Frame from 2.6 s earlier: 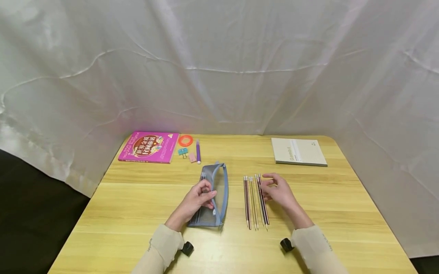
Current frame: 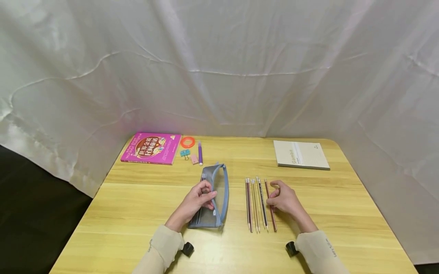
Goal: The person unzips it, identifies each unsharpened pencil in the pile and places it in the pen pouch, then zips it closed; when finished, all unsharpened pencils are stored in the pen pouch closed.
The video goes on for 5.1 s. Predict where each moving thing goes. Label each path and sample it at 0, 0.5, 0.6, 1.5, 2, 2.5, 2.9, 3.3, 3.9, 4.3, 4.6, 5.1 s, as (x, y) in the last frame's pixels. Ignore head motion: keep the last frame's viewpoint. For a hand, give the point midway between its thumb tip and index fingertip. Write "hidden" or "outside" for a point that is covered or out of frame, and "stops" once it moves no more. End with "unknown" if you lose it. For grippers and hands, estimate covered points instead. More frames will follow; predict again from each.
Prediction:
red unsharpened pencil: (271, 205) (269, 202) (269, 202) (235, 196) (223, 194) (220, 197) stops
right hand: (271, 193) (271, 188) (271, 187) (240, 181) (225, 186) (221, 190) (221, 190) (221, 191) (248, 186) (263, 191) stops

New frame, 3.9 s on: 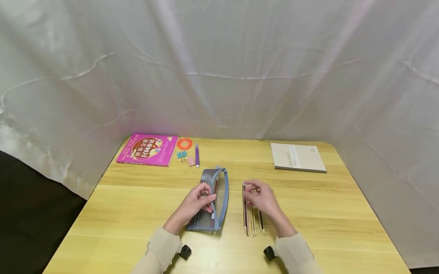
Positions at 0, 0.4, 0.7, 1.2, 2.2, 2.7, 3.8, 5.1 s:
right hand: (244, 188) (260, 194) (261, 194) (260, 192) (252, 195) stops

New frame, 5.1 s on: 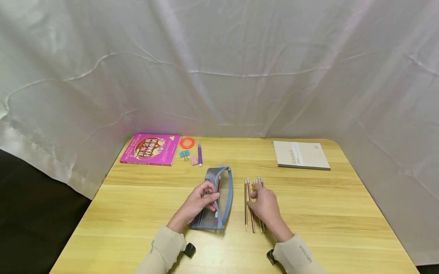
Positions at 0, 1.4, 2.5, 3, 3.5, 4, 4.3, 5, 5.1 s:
red unsharpened pencil: (251, 205) (247, 204) (234, 192) (230, 193) (225, 197) (224, 199) (225, 199) hidden hidden
right hand: (252, 194) (248, 190) (240, 179) (234, 183) (226, 187) (230, 187) stops

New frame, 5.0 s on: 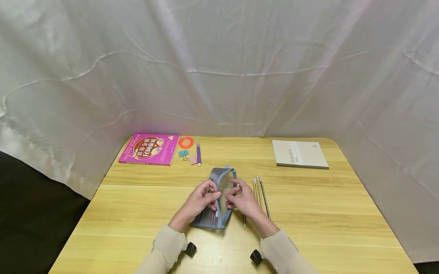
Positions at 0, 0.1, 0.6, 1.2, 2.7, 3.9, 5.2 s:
blue mesh pen pouch: (217, 198) (217, 198) (216, 198) (219, 201) (224, 192) stops
left hand: (220, 193) (220, 193) (218, 191) (222, 198) (209, 214) stops
right hand: (229, 188) (229, 188) (237, 185) (237, 182) (220, 212) (215, 218) (221, 214)

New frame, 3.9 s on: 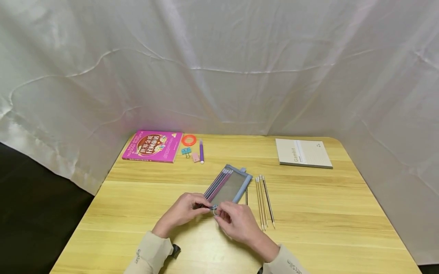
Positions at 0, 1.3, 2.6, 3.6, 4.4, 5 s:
blue mesh pen pouch: (227, 189) (225, 189) (218, 196) (218, 194) (215, 192) (209, 188)
left hand: (213, 209) (212, 210) (198, 218) (197, 216) (190, 208) (184, 196)
right hand: (217, 216) (224, 211) (254, 187) (252, 184) (246, 183) (241, 186)

